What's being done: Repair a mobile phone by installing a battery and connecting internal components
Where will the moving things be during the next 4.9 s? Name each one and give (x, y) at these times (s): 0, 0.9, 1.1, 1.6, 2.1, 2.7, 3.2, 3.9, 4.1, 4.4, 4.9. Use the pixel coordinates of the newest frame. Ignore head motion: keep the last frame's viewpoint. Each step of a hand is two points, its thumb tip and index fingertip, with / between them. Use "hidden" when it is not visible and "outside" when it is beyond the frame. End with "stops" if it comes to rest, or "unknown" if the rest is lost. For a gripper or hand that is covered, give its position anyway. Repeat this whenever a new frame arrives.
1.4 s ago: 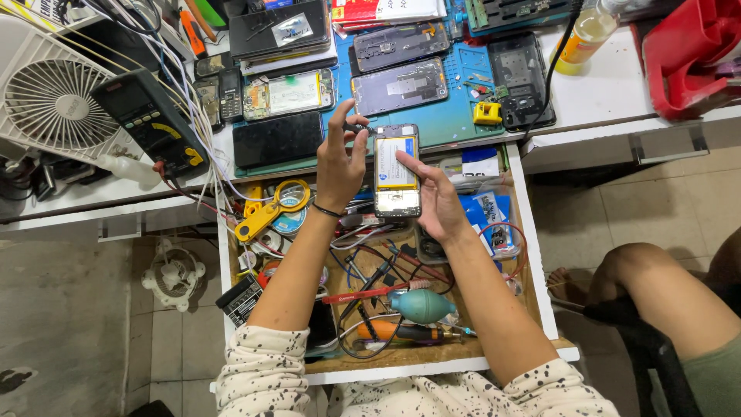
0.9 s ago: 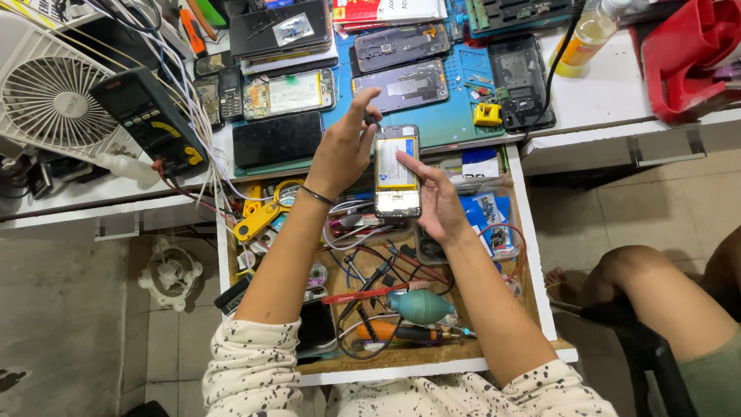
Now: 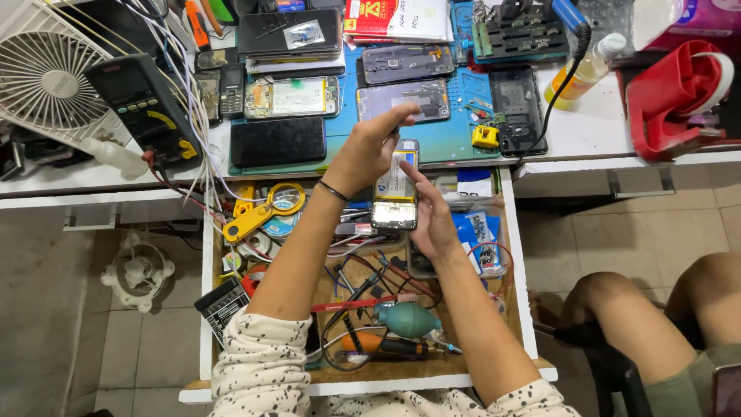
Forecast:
left hand: (399, 136)/(420, 109) (409, 127)/(398, 91) (395, 134)/(415, 102) (399, 123)/(400, 94) (411, 120)/(400, 86) (410, 136)/(410, 91) (396, 140)/(412, 111) (395, 126)/(394, 96) (394, 135)/(406, 104) (404, 128)/(410, 97) (387, 128)/(392, 94)

